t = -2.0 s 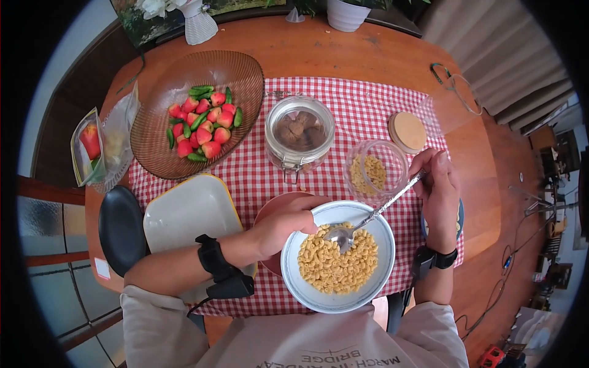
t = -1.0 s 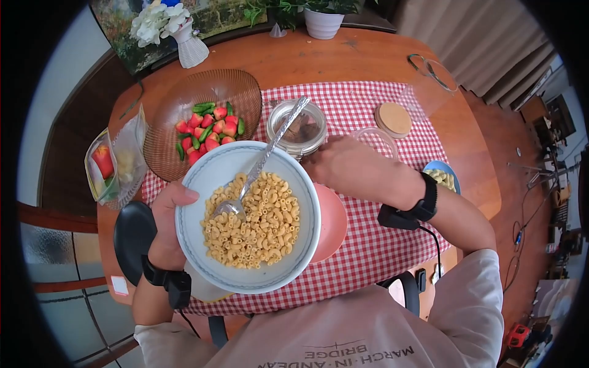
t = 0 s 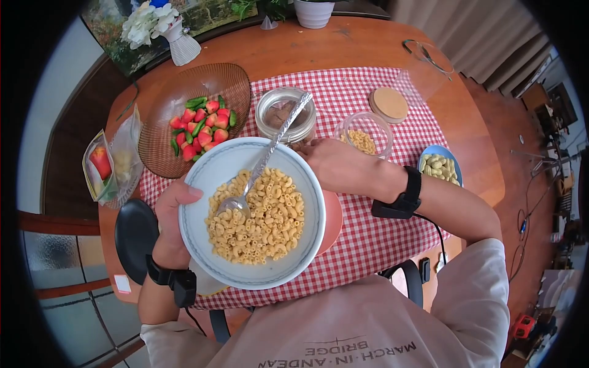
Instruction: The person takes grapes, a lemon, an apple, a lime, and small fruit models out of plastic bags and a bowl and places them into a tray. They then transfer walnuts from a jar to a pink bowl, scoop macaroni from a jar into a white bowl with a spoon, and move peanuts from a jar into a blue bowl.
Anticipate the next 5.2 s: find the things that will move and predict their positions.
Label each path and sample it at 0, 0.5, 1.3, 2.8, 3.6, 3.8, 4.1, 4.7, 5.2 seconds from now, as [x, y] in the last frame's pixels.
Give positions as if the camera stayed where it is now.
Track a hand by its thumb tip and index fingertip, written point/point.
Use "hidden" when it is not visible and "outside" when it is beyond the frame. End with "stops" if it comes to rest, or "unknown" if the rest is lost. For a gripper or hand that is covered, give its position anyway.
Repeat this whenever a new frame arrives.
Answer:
white bowl with blue rim: [252, 213] [233, 207] [236, 205] [267, 204] [341, 201] [343, 203] [356, 194] [348, 198] [348, 199]
metal spoon: [263, 162] [238, 150] [242, 149] [276, 146] [371, 158] [386, 155] [394, 142] [420, 121] [417, 144]
left hand: [190, 191]/[228, 163] [173, 189]/[213, 157] [178, 186]/[215, 156] [200, 180]/[240, 154] [298, 169]/[328, 161] [309, 166]/[335, 171] [319, 159]/[344, 167] [322, 165]/[344, 172] [319, 159]/[348, 171]
right hand: [309, 170]/[306, 166] [312, 177]/[311, 173] [304, 170]/[300, 161] [331, 199]/[338, 186] [396, 122]/[377, 141] [417, 121]/[395, 147] [430, 102]/[406, 128] [468, 110]/[445, 121] [476, 136]/[444, 146]

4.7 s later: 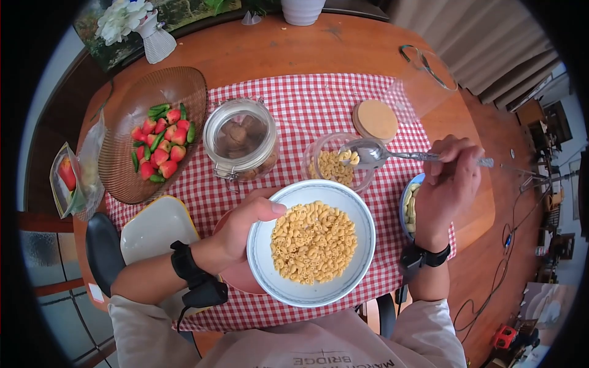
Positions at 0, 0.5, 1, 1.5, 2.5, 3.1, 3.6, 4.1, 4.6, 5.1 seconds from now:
metal spoon: [411, 155] [402, 190] [368, 189] [384, 151] [350, 201] [345, 208] [347, 206] [348, 204] [348, 216] [365, 202]
left hand: [280, 205]/[311, 207] [278, 197]/[315, 206] [276, 196]/[316, 206] [277, 194]/[316, 207] [276, 201]/[305, 211] [278, 211]/[309, 214] [277, 207]/[303, 220] [277, 202]/[314, 208] [277, 199]/[314, 205] [275, 200]/[309, 207]
right hand: [476, 149]/[444, 159] [482, 192]/[438, 195] [438, 153]/[404, 181] [433, 130]/[429, 155] [416, 91]/[406, 95] [313, 126]/[305, 112] [340, 91]/[332, 87] [398, 109]/[403, 107] [387, 170]/[363, 185] [430, 137]/[410, 175]

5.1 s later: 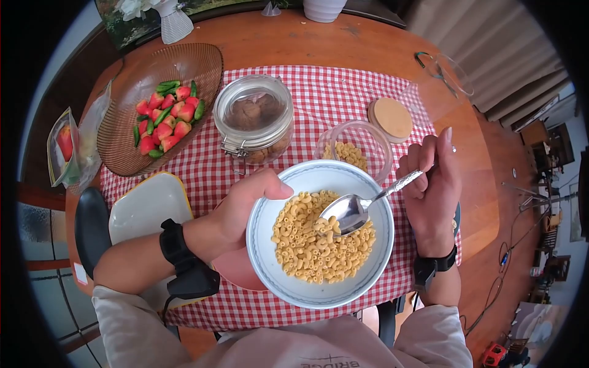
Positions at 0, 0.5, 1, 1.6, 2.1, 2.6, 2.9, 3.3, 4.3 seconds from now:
metal spoon: [382, 194] [410, 159] [425, 162] [389, 182] [376, 177] [427, 135] [440, 150] [399, 191] [435, 153]
right hand: [451, 131]/[431, 168] [477, 136]/[456, 158] [484, 206]/[448, 177] [450, 168]/[425, 165] [426, 136]/[405, 145] [485, 140]/[466, 135] [505, 170]/[485, 159] [459, 166]/[433, 169] [502, 174]/[483, 164]

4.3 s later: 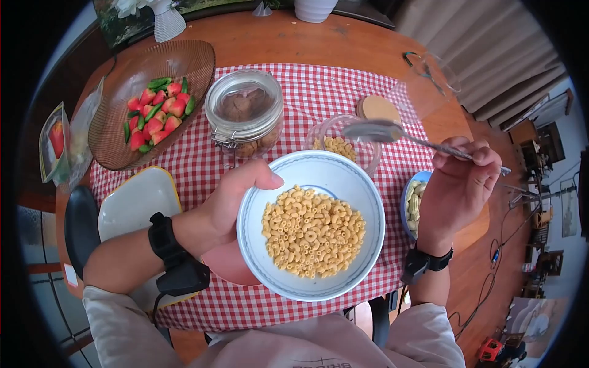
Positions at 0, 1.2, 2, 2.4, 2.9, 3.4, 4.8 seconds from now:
metal spoon: [423, 143] [428, 124] [387, 175] [407, 148] [427, 134] [377, 176] [380, 174]
right hand: [491, 161]/[471, 152] [491, 154]/[473, 143] [441, 135]/[422, 144] [462, 134]/[445, 136] [494, 160]/[475, 151] [431, 132]/[410, 144] [436, 133]/[412, 141]

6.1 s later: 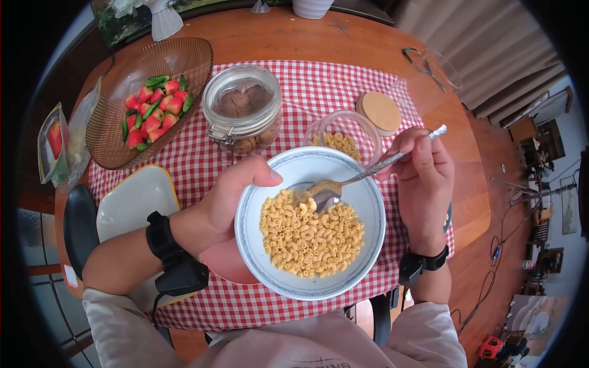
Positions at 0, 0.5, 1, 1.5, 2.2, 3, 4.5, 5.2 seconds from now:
metal spoon: [370, 171] [384, 156] [416, 123] [376, 180] [384, 163] [382, 169] [397, 167] [380, 173]
right hand: [431, 138]/[404, 146] [436, 125]/[418, 130] [474, 136]/[461, 132] [432, 145]/[406, 156] [434, 125]/[412, 136] [445, 162]/[421, 165] [474, 167]/[436, 169] [442, 133]/[419, 148]

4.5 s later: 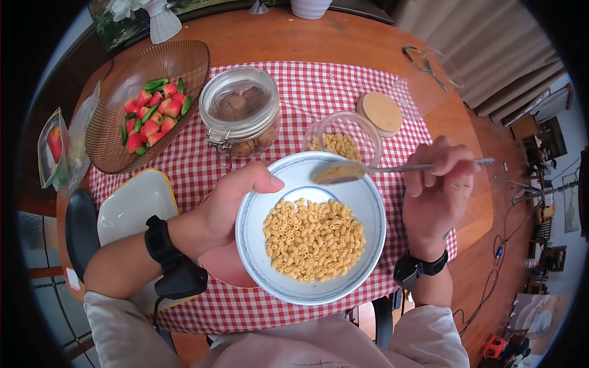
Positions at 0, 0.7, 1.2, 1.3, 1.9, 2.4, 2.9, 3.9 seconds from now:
metal spoon: [398, 168] [381, 175] [418, 133] [420, 139] [374, 180] [401, 156] [397, 167] [387, 150]
right hand: [476, 168]/[438, 171] [443, 133]/[421, 149] [489, 150]/[464, 149] [495, 159]/[468, 161] [434, 134]/[409, 158] [447, 129]/[441, 141] [470, 137]/[442, 155] [443, 127]/[433, 141]

